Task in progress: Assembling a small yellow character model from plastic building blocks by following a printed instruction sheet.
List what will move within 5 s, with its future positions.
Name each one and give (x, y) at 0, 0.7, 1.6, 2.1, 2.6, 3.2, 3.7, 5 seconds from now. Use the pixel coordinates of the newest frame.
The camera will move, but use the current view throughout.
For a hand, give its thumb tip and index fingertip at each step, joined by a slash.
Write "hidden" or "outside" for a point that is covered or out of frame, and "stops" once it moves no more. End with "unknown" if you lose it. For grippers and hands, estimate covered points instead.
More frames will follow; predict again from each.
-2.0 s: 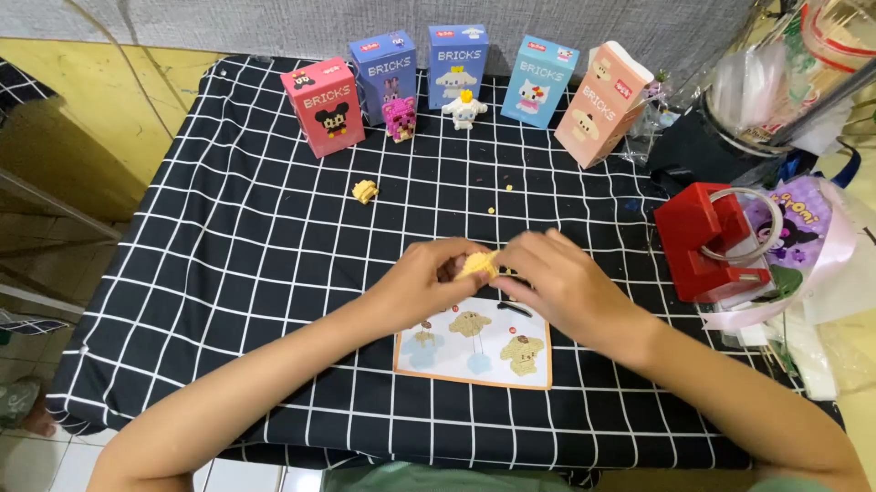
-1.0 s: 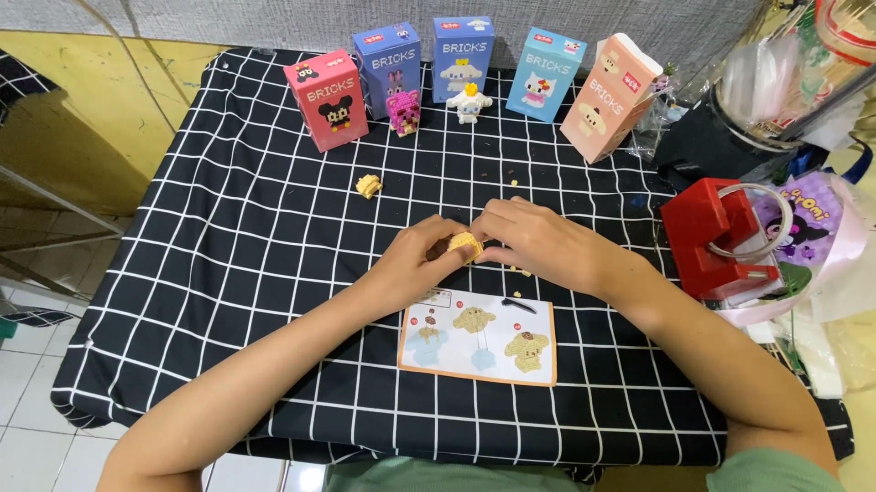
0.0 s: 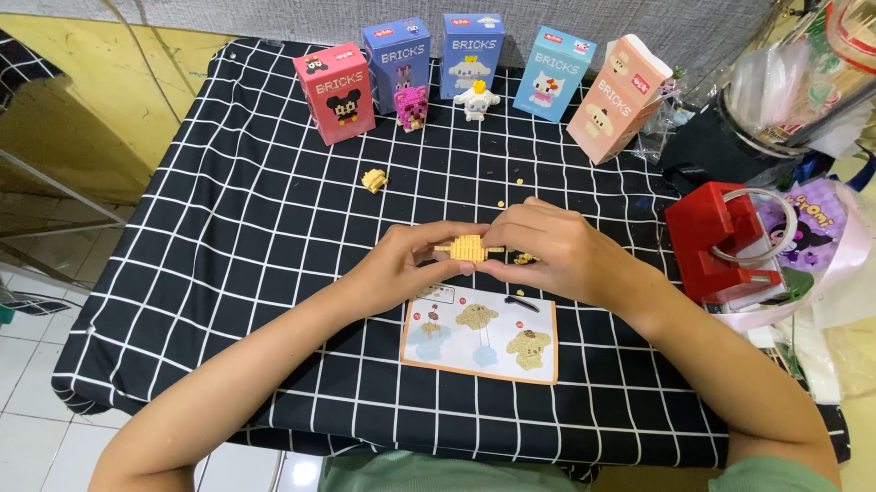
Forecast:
yellow brick character head: (468, 249) (464, 248) (469, 273) (470, 275) (470, 278) (472, 287) (468, 285) (467, 275)
left hand: (473, 272)/(488, 230) (472, 268)/(487, 227) (469, 273)/(484, 270) (471, 274)/(486, 272) (473, 299)/(488, 275) (470, 307)/(487, 284) (469, 308)/(489, 278) (464, 290)/(473, 259)
right hand: (478, 266)/(480, 253) (490, 260)/(490, 261) (482, 274)/(492, 280) (488, 278)/(500, 285) (490, 286)/(495, 286) (490, 292)/(502, 295) (503, 286)/(507, 292) (492, 295)/(495, 273)

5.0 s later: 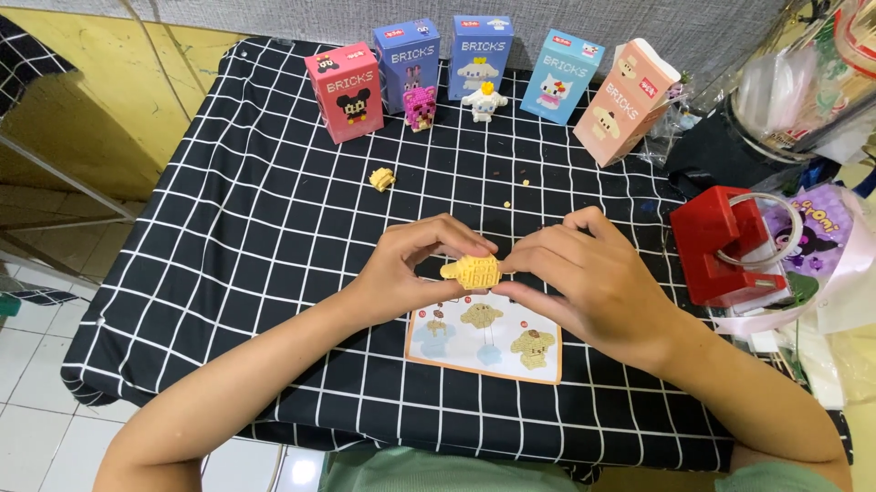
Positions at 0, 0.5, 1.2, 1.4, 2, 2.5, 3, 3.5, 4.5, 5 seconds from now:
yellow brick character head: (474, 272) (476, 268) (471, 252) (470, 250) (462, 230) (481, 261) (497, 290) (503, 301) (498, 291) (496, 290)
small black brick separator tool: hidden hidden (526, 302) (526, 302) (526, 302) (519, 299) (538, 334) (533, 303) (524, 292) (523, 291)
left hand: (471, 287)/(481, 256) (482, 288)/(484, 248) (479, 269)/(474, 239) (479, 263)/(478, 235) (471, 249)/(465, 214) (491, 278)/(489, 246) (505, 314)/(504, 272) (514, 331)/(524, 281) (508, 308)/(516, 281) (505, 300)/(515, 278)
right hand: (498, 292)/(501, 270) (499, 288)/(503, 265) (493, 268)/(491, 242) (494, 256)/(489, 244) (518, 258)/(514, 229) (531, 312)/(526, 306) (550, 342)/(539, 336) (554, 316)/(542, 314) (543, 319)/(534, 302) (533, 325)/(530, 309)

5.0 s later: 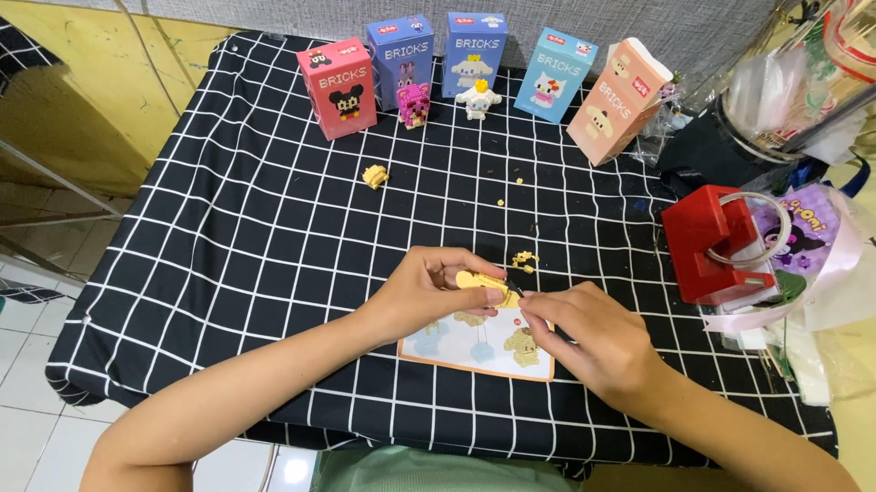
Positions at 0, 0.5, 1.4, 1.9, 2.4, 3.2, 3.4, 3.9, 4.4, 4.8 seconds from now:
yellow brick character head: (489, 288) (486, 288) (490, 289) (490, 293) (486, 296) (487, 292) (492, 308) (490, 322) (467, 240) (474, 274)
small black brick separator tool: (516, 290) (516, 295) (523, 288) (525, 290) (519, 292) (534, 287) (547, 283) (545, 317) (522, 310) (522, 308)
left hand: (498, 298)/(508, 277) (502, 296)/(509, 279) (498, 318)/(510, 276) (499, 325)/(509, 277) (488, 326)/(512, 285) (499, 311)/(514, 280) (498, 321)/(515, 299) (483, 328)/(497, 320) (481, 265)/(474, 226) (480, 260)/(497, 250)
right hand: (525, 324)/(522, 307) (524, 326)/(518, 312) (529, 315)/(531, 291) (524, 323)/(530, 292) (523, 329)/(523, 299) (530, 314)/(531, 280) (555, 297)/(549, 265) (526, 323)/(506, 314) (531, 326)/(515, 305) (514, 316)/(499, 295)

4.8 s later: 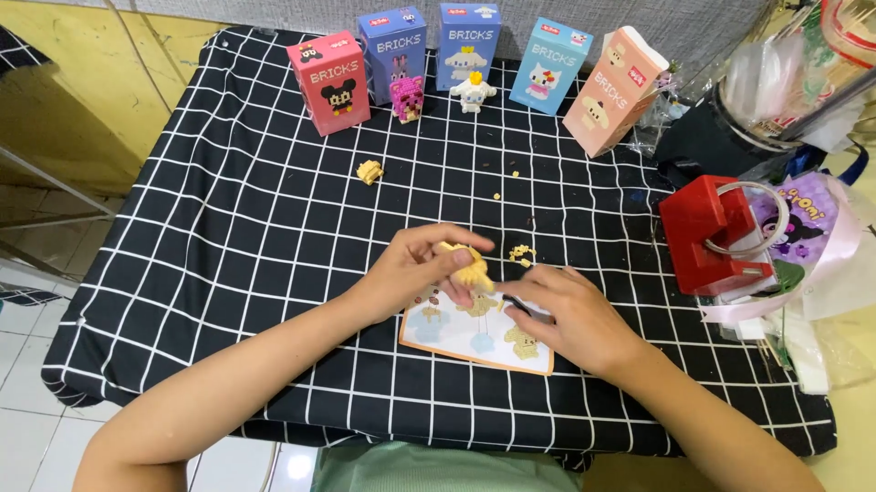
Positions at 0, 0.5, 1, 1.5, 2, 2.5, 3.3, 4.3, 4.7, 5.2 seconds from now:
yellow brick character head: (468, 269) (475, 305) (481, 319) (480, 305) (485, 305) (488, 309) (491, 316) (491, 303) (490, 306) (503, 298)
small black brick separator tool: (517, 302) hidden hidden hidden hidden hidden hidden hidden hidden (536, 306)
left hand: (473, 255)/(491, 244) (482, 282)/(495, 293) (495, 294)/(501, 316) (506, 332)/(501, 317) (502, 329)/(502, 305) (502, 335)/(506, 306) (505, 339)/(512, 313) (505, 327)/(515, 304) (503, 327)/(513, 310) (512, 325)/(528, 294)
right hand: (510, 310)/(495, 290) (525, 306)/(511, 299) (511, 325)/(500, 325) (512, 323)/(501, 323) (514, 319)/(505, 300) (507, 323)/(505, 295) (511, 325)/(510, 304) (508, 315)/(516, 293) (506, 317)/(519, 299) (510, 314)/(522, 278)

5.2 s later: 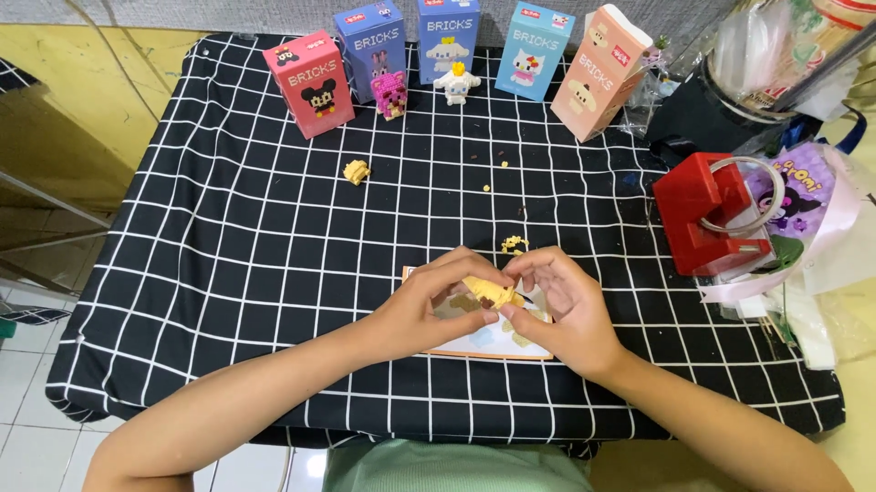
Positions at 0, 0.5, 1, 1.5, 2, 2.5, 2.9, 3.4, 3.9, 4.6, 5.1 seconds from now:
yellow brick character head: (491, 292) (482, 292) (480, 291) (481, 275) (458, 243) (442, 229) (427, 210) (405, 199) (410, 204) (453, 303) (455, 302)
left hand: (500, 320)/(514, 287) (484, 313)/(498, 275) (484, 307)/(492, 279) (488, 309)/(490, 249) (439, 235)/(470, 216) (430, 210)/(462, 201) (419, 208)/(437, 186) (393, 179)/(428, 184) (423, 215)/(432, 193) (462, 332)/(475, 302) (465, 333)/(465, 298)
right hand: (500, 308)/(510, 271) (496, 314)/(504, 271) (494, 310)/(502, 270) (506, 290)/(509, 264) (504, 295)/(499, 281) (527, 284)/(515, 275) (559, 270)/(550, 257) (553, 256)/(544, 246) (565, 250)/(555, 242) (536, 249)/(532, 243) (531, 254)/(530, 249)

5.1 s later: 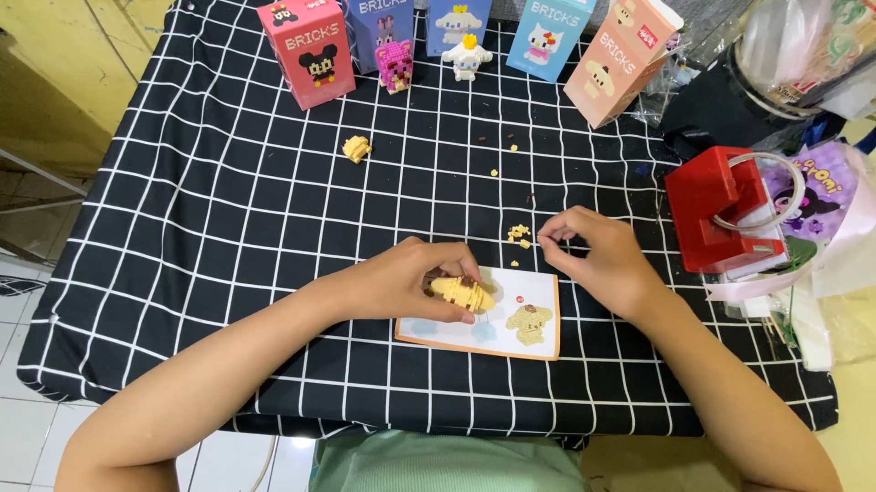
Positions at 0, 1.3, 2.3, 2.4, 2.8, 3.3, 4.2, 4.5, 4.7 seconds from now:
yellow brick character head: (463, 294) (490, 305) (491, 312) (491, 314) (492, 322) (494, 298) (471, 301) (469, 327) hidden
left hand: (473, 327)/(473, 289) (492, 331)/(507, 287) (501, 339)/(508, 304) (499, 339)/(507, 308) (500, 345)/(509, 315) (513, 326)/(516, 284) (483, 323)/(479, 293) (482, 340)/(483, 322) (497, 346)/(493, 340)
right hand: (541, 245)/(541, 240) (531, 311)/(517, 303) (519, 322)/(510, 277) (513, 326)/(506, 272) (511, 336)/(499, 280) (521, 315)/(515, 258) (556, 223)/(545, 219) (542, 219)/(524, 217) (533, 249)/(524, 247)

